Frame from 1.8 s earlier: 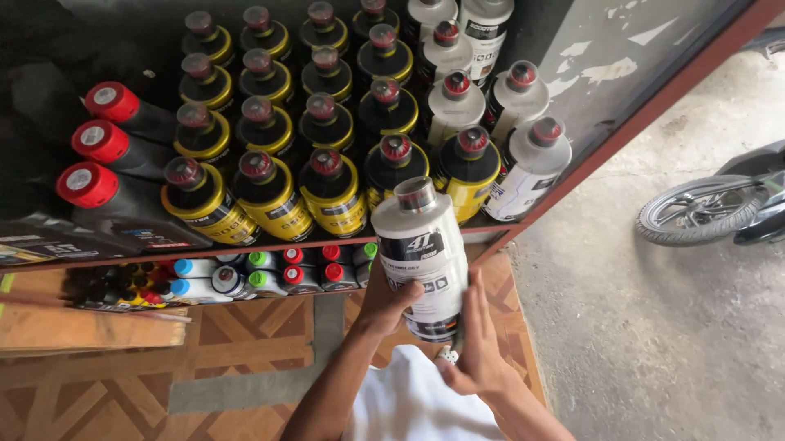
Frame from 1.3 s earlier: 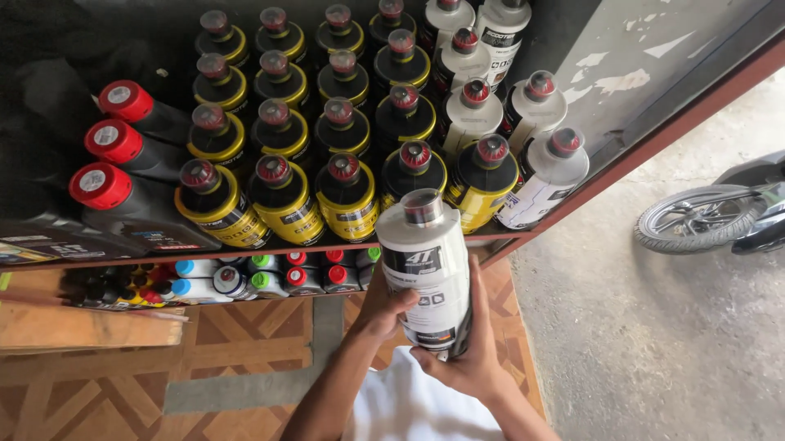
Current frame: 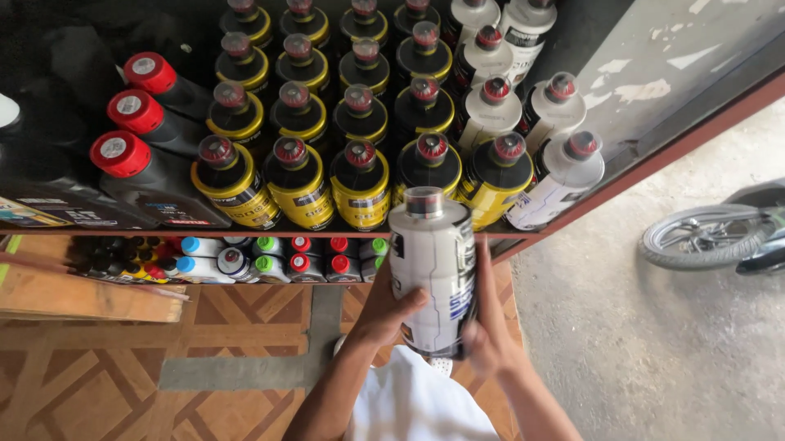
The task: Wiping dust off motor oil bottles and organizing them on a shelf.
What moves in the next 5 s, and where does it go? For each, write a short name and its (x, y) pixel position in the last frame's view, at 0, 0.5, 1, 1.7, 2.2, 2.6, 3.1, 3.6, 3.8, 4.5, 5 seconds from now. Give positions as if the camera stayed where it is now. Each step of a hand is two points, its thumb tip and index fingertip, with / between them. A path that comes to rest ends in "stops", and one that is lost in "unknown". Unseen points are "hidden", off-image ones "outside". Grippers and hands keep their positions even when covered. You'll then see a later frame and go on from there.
white motor oil bottle with red cap: (433, 273) (421, 278) (429, 270) (468, 241) (435, 248) (446, 281) (436, 239) (447, 237) (453, 232) (439, 226) (445, 232)
dark gray wiping cloth: (467, 328) (434, 362) (474, 310) (469, 315) (471, 313) (472, 312) (474, 310) (502, 296) (554, 233) (474, 212) (485, 213)
left hand: (427, 299)/(422, 241) (409, 303)/(411, 250) (417, 300)/(412, 241) (485, 294)/(449, 207) (431, 281)/(427, 224) (432, 299)/(449, 252) (446, 289)/(421, 205) (444, 289)/(430, 197) (459, 289)/(444, 201) (446, 273)/(441, 191) (445, 280)/(445, 193)
right hand: (460, 327)/(472, 256) (450, 331)/(466, 264) (439, 334)/(473, 239) (443, 312)/(496, 253) (441, 332)/(462, 276) (461, 283)/(479, 207) (468, 277)/(457, 250) (515, 269)/(506, 257) (558, 233)/(574, 221) (472, 262)/(488, 187) (481, 256)/(503, 186)

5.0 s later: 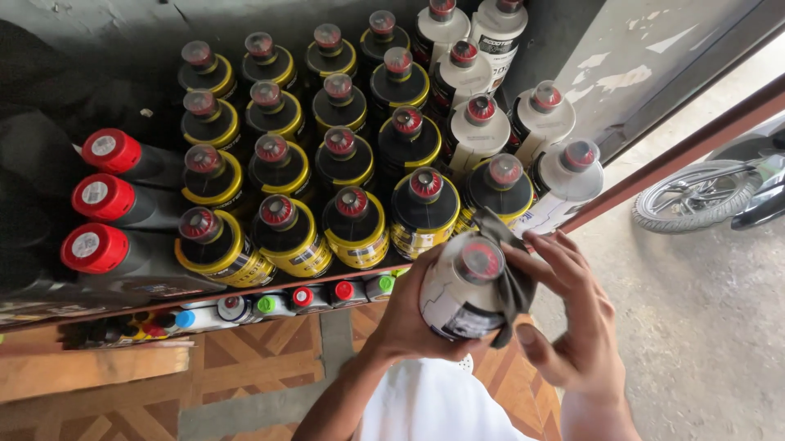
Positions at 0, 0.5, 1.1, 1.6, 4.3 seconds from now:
white motor oil bottle with red cap: (466, 289) (470, 277) (512, 317) (521, 320) outside
dark gray wiping cloth: (513, 277) (512, 296) (553, 261) (607, 276) (668, 33)
left hand: (474, 341)/(460, 247) (480, 329)/(466, 243) (498, 366)/(507, 276) (517, 357)/(520, 282) (577, 66)/outside
right hand: (516, 327)/(527, 244) (485, 306)/(510, 287) (557, 340)/(548, 237) (611, 269)/(596, 247) (616, 27)/outside

